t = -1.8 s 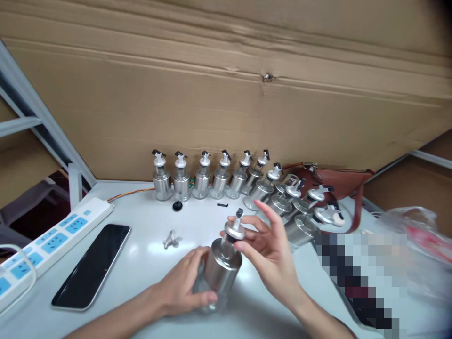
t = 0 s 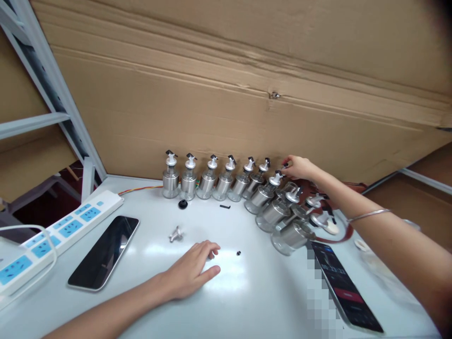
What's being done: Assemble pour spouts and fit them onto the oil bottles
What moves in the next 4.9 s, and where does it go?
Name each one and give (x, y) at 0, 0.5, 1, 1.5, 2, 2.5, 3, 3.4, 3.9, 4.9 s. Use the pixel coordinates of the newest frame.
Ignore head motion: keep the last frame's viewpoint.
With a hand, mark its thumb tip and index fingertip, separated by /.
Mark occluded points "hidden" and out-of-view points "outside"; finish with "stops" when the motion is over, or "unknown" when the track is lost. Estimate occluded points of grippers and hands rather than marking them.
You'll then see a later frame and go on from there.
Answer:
silver pour spout body: (177, 234) (177, 234) (177, 234) (179, 235) (209, 251) (212, 255) (213, 252) (212, 252) (212, 254) (214, 256)
tiny black spout tip: (239, 252) (239, 252) (239, 252) (239, 252) hidden hidden hidden (237, 248) (229, 242) (222, 242)
left hand: (216, 267)/(219, 257) (215, 269)/(220, 259) (214, 263)/(216, 271) (178, 237)/(185, 228) (204, 248)/(203, 236) (213, 265)/(212, 242) (215, 263)/(219, 251) (214, 258)/(215, 251) (216, 264)/(217, 255) (214, 266)/(218, 258)
right hand: (277, 169)/(280, 167) (260, 193)/(256, 190) (219, 260)/(210, 252) (215, 269)/(212, 266) (217, 254)/(213, 250) (216, 254)/(219, 257) (216, 252)/(215, 256) (239, 249)/(233, 247) (232, 244)/(228, 246) (226, 242)/(218, 243)

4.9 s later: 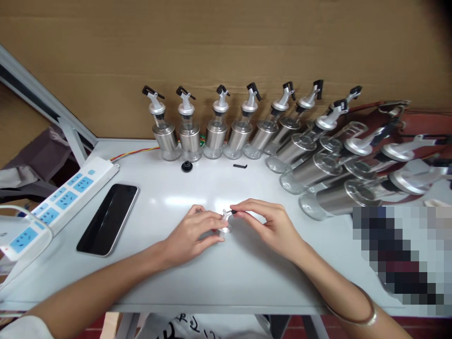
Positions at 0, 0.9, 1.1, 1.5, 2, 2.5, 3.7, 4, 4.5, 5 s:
silver pour spout body: (225, 221) (229, 228) (232, 227) (234, 224) (238, 211) (231, 212) (224, 220) (224, 225) (223, 224) (225, 214)
black rubber stopper: (186, 167) (186, 167) (186, 167) (187, 166) (205, 188) (217, 212) (217, 218) (216, 226) (217, 224) (219, 215)
left hand: (224, 237)/(229, 229) (226, 243)/(236, 233) (219, 237)/(225, 214) (187, 172)/(188, 158) (204, 191)/(203, 188) (212, 212)/(214, 207) (218, 222)/(221, 217) (218, 227)/(226, 226) (215, 224)/(223, 226) (213, 220)/(223, 212)
right hand: (238, 213)/(228, 213) (238, 221)/(229, 219) (240, 216)/(232, 216) (242, 211)/(237, 215) (243, 206)/(247, 207) (235, 210)/(241, 212) (226, 221)/(228, 226) (224, 225)/(226, 230) (224, 222)/(226, 227) (230, 212)/(220, 212)

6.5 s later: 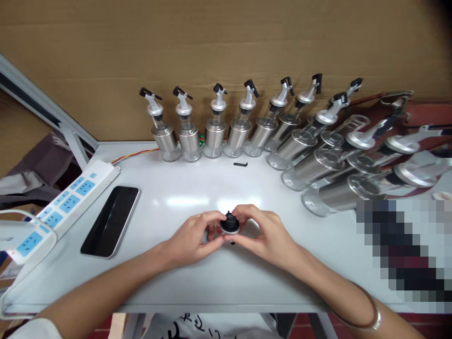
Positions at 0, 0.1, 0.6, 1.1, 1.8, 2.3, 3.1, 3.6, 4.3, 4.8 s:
silver pour spout body: (230, 231) (230, 232) (227, 236) (224, 239) (227, 235) (223, 238) (225, 241) (225, 241) (225, 246) (226, 248)
tiny black spout tip: (233, 243) (233, 245) (233, 252) (221, 255) (230, 255) (222, 254) (228, 258) (226, 259) (225, 263) (227, 264)
black rubber stopper: (230, 222) (230, 223) (225, 227) (225, 230) (225, 224) (224, 228) (224, 231) (225, 231) (225, 236) (225, 238)
left hand: (224, 236)/(226, 221) (224, 236)/(227, 221) (217, 236)/(220, 222) (218, 234)/(223, 225) (217, 233)/(223, 223) (218, 233)/(222, 224) (216, 238)/(222, 226) (216, 238)/(220, 227) (215, 240)/(223, 232) (217, 241)/(223, 234)
right hand: (225, 235)/(231, 220) (225, 236)/(231, 222) (234, 235)/(226, 222) (233, 235)/(230, 229) (234, 232)/(227, 223) (230, 235)/(228, 226) (233, 234)/(229, 227) (233, 237)/(230, 229) (234, 240)/(230, 233) (235, 241)/(227, 236)

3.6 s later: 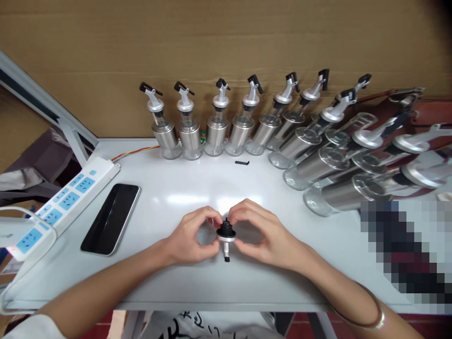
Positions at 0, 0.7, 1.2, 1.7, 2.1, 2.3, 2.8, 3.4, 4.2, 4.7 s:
silver pour spout body: (226, 240) (227, 245) (227, 248) (228, 250) (229, 253) (228, 253) (228, 252) (227, 244) (226, 248) (226, 235)
tiny black spout tip: (227, 259) (227, 262) (228, 264) (229, 267) (229, 269) (228, 269) (228, 269) (229, 261) (227, 263) (223, 254)
black rubber stopper: (226, 230) (227, 235) (226, 238) (228, 240) (228, 243) (227, 243) (227, 243) (227, 234) (227, 239) (228, 225)
left hand: (217, 237)/(222, 226) (216, 239)/(224, 231) (218, 240)/(224, 233) (219, 243)/(226, 235) (222, 243)/(227, 239) (221, 242)/(225, 240) (221, 243)/(225, 242) (219, 238)/(226, 232) (223, 239)/(224, 240) (220, 230)/(224, 225)
right hand: (234, 236)/(232, 229) (235, 239)/(231, 232) (236, 240)/(229, 235) (236, 242)/(231, 238) (235, 244)/(228, 241) (234, 243)/(228, 241) (234, 244)/(231, 244) (234, 237)/(232, 231) (232, 241)/(231, 239) (230, 234)/(233, 225)

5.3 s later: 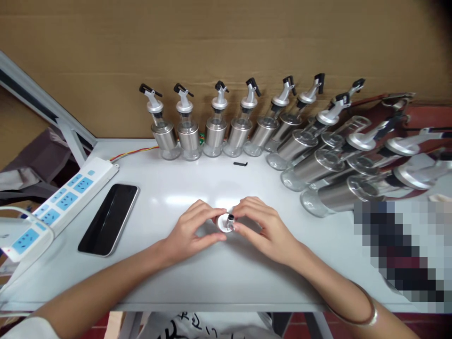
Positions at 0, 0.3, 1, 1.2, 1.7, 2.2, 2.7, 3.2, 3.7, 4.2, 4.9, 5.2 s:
silver pour spout body: (226, 222) (223, 220) (222, 220) (220, 213) (217, 214) (219, 214) (224, 221) (225, 225) (221, 224) (215, 219) (214, 224) (214, 224)
tiny black spout tip: (231, 218) (231, 207) (229, 206) (225, 201) (222, 199) (224, 199) (228, 207) hidden hidden hidden hidden hidden
black rubber stopper: (219, 223) (216, 221) (215, 227) (213, 222) (210, 218) (213, 219) (217, 227) (219, 232) (215, 230) (211, 226) (212, 231) (212, 231)
black spout lever: (240, 164) (240, 164) (240, 164) (240, 164) (242, 174) (231, 201) (235, 212) (232, 215) (228, 212) (221, 206) (219, 213) (218, 215)
left hand: (226, 237)/(230, 214) (224, 231)/(229, 213) (225, 235)/(229, 224) (217, 222)/(230, 217) (216, 223)/(225, 216) (217, 222)/(220, 214) (224, 234)/(224, 223) (222, 240)/(224, 201) (219, 233)/(230, 203) (219, 229)/(216, 205) (222, 237)/(210, 215) (222, 236)/(209, 215)
right hand: (230, 224)/(231, 225) (228, 222)/(231, 222) (234, 217)/(234, 224) (237, 200)/(233, 197) (246, 176)/(240, 170) (238, 203)/(232, 202) (237, 204)/(229, 205) (233, 208)/(230, 211) (233, 210)/(223, 209) (225, 221)/(220, 210) (220, 231)/(218, 221) (219, 233)/(217, 224)

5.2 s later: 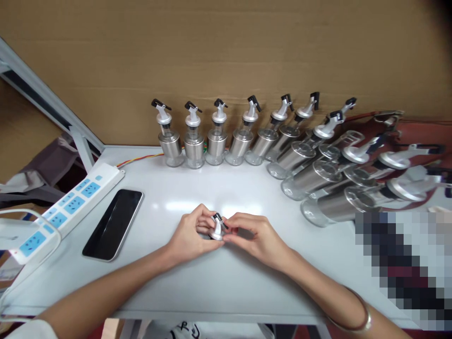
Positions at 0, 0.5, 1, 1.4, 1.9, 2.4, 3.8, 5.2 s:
silver pour spout body: (218, 231) (217, 220) (222, 216) (223, 216) (223, 219) (221, 226) hidden (363, 178)
black rubber stopper: (215, 237) (216, 228) (222, 223) (224, 223) (223, 226) (221, 234) hidden (342, 207)
black spout lever: (222, 221) (221, 209) (222, 207) (221, 209) (220, 211) (220, 212) hidden hidden
open steel and glass oil bottle: (329, 153) (329, 153) (329, 153) (329, 153) (329, 153) (329, 153) hidden (226, 221)
left hand: (225, 243)/(212, 221) (224, 232)/(213, 205) (221, 223)/(224, 214) (221, 223)/(226, 217) (221, 229)/(223, 220) (215, 241)/(220, 233) (216, 224)/(223, 221) (236, 260)/(225, 206)
right hand: (223, 239)/(220, 231) (231, 223)/(222, 207) (230, 223)/(223, 217) (229, 226)/(222, 218) (228, 232)/(222, 218) (228, 240)/(224, 232) unknown

